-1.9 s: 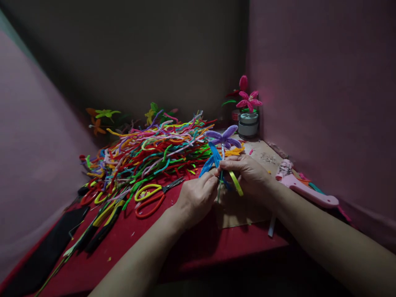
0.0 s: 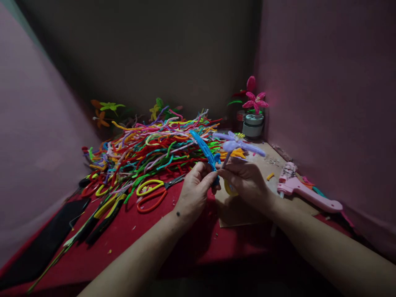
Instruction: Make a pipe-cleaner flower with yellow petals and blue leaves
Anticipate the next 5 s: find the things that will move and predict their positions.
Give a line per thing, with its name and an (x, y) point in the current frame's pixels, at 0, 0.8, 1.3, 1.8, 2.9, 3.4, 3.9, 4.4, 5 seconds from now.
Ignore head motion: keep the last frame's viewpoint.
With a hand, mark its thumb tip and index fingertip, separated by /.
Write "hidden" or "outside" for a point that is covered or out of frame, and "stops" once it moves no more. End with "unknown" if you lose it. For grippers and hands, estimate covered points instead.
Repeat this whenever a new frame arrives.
purple pipe-cleaner flower with stem: (234, 144) (232, 143) (235, 144) (241, 149) (232, 152) (235, 141) (237, 144) (234, 143) (234, 142)
blue pipe-cleaner leaf: (204, 149) (214, 147) (221, 145) (224, 144) (229, 166) (229, 158) (248, 161) (241, 158) (218, 144)
left hand: (219, 171)/(214, 176) (217, 171)/(215, 174) (219, 172)/(216, 176) (219, 174)/(220, 176) (217, 188)/(214, 191) (215, 175)/(219, 177) (217, 178)/(216, 186) (219, 184)/(218, 192) (220, 179)/(215, 191)
right hand: (216, 172)/(217, 179) (219, 173)/(220, 171) (220, 174)/(218, 168) (220, 171)/(219, 168) (218, 180)/(219, 174) (218, 171)/(214, 166) unknown

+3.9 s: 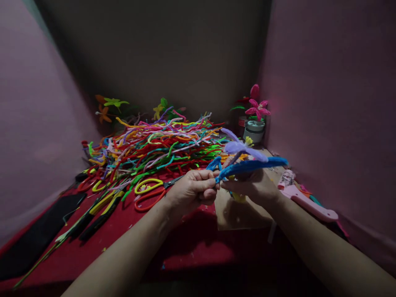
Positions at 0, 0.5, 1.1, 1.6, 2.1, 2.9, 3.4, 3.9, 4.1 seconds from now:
purple pipe-cleaner flower with stem: (241, 148) (238, 147) (238, 146) (235, 145) (238, 148) (242, 144) (236, 141) (237, 141) (237, 145)
blue pipe-cleaner leaf: (251, 166) (244, 162) (222, 147) (224, 151) (241, 162) (252, 160) (241, 152) (222, 147) (222, 147)
small yellowish tape roll: (232, 193) (235, 196) (232, 192) (229, 189) (234, 203) (234, 195) (231, 189) (233, 191) (230, 189)
left hand: (219, 180)/(218, 188) (221, 187)/(220, 194) (222, 181)/(217, 193) (220, 181)/(219, 185) (217, 194)/(219, 208) (216, 184)/(216, 194) (218, 179)/(219, 182) (220, 183)/(221, 191) (221, 180)/(219, 186)

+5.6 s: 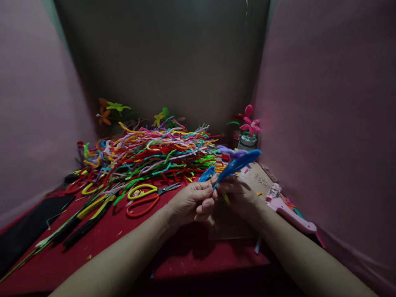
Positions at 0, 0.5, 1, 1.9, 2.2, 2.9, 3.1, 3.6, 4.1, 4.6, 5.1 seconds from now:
blue pipe-cleaner leaf: (238, 163) (216, 156) (222, 161) (234, 170) (227, 155) (219, 154) (219, 157) (225, 162) (236, 164) (227, 154) (217, 151)
left hand: (215, 189)/(215, 197) (212, 184)/(211, 194) (213, 189)/(211, 197) (211, 191)/(210, 197) (210, 183)/(210, 192) (210, 187)/(209, 196) (210, 188)/(210, 197) (210, 188)/(211, 197) (210, 189)/(212, 194) (210, 187)/(215, 187) (208, 183)/(207, 191)
right hand: (216, 186)/(213, 185) (214, 185)/(209, 182) (212, 183)/(208, 182) (211, 183)/(206, 181) (210, 186)/(203, 184) (211, 182)/(205, 180) (211, 188)/(205, 184) (211, 184)/(209, 187) (212, 183)/(211, 187) (210, 185)/(206, 184) (208, 184)/(208, 189)

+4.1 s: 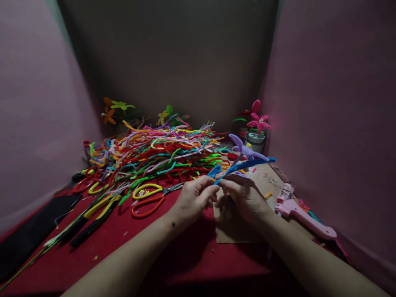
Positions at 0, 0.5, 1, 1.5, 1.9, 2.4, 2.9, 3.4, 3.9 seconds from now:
purple pipe-cleaner flower with stem: (245, 152) (244, 150) (238, 149) (241, 148) (242, 147) (248, 154) (248, 153) (247, 144) (239, 145)
blue pipe-cleaner leaf: (246, 164) (237, 153) (225, 149) (229, 156) (240, 166) (250, 169) (245, 158) (231, 152) (234, 159)
left hand: (219, 190)/(220, 195) (219, 188)/(224, 188) (216, 184)/(216, 192) (218, 187)/(217, 194) (219, 187)/(220, 198) (217, 185)/(218, 195) (218, 193)/(218, 197) (221, 192)/(223, 203) (220, 187)/(220, 195)
right hand: (220, 183)/(220, 188) (219, 186)/(213, 184) (216, 185)/(216, 190) (219, 182)/(217, 183) (219, 186)/(216, 192) (218, 184)/(210, 186) (219, 183)/(212, 180) (220, 191)/(213, 182) unknown

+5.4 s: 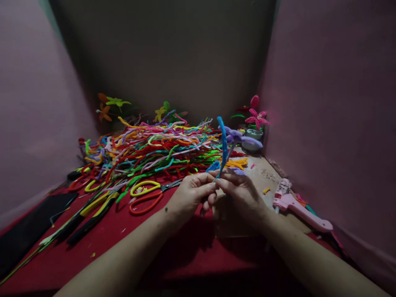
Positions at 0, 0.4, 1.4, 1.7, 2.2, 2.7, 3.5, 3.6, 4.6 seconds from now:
purple pipe-cleaner flower with stem: (238, 138) (243, 139) (208, 148) (203, 145) (204, 147) (198, 150) stops
blue pipe-cleaner leaf: (224, 144) (231, 146) (221, 157) (210, 150) (196, 154) (208, 163) (208, 153) (212, 153) (194, 162)
left hand: (218, 184)/(219, 190) (216, 177)/(213, 182) (215, 187)/(215, 194) (211, 184)/(215, 191) (215, 187)/(211, 189) (216, 188)/(213, 190) (211, 189)/(214, 190) (214, 189)/(214, 190) (211, 187)/(213, 181)
right hand: (217, 181)/(212, 183) (219, 179)/(219, 185) (210, 194)/(200, 206) (211, 202)/(202, 210) (208, 198)/(200, 208) (207, 200)/(202, 214) (209, 205)/(200, 217) (210, 200)/(202, 211) (208, 203)/(206, 208)

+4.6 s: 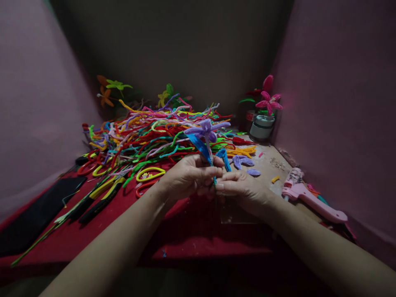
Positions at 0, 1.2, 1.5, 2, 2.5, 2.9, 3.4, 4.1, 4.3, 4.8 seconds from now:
purple pipe-cleaner flower with stem: (206, 130) (215, 130) (210, 134) (207, 131) (222, 137) (214, 144) (210, 156) (203, 158) stops
blue pipe-cleaner leaf: (200, 146) (228, 137) (222, 141) (217, 145) (214, 138) (205, 146) (201, 154) (194, 157) stops
red and yellow handled scissors: (153, 179) (153, 179) (153, 179) (153, 179) (153, 179) (153, 179) (153, 179) (160, 180) (158, 183) (135, 233)
left hand: (219, 173)/(221, 167) (216, 167)/(220, 169) (216, 162)/(215, 171) (220, 170)/(221, 167) (219, 169)/(224, 168) (209, 173)/(218, 170) (207, 178)/(203, 183) (154, 180)/(159, 178) (157, 184)/(157, 183) (155, 233)/(164, 219)
right hand: (215, 189)/(212, 194) (214, 188)/(210, 196) (213, 187)/(215, 198) (214, 188)/(215, 198) (213, 190)/(209, 199) (210, 199)/(206, 202) (207, 200)/(206, 207) (203, 202)/(206, 209) (206, 198)/(204, 203) (208, 199)/(205, 201)

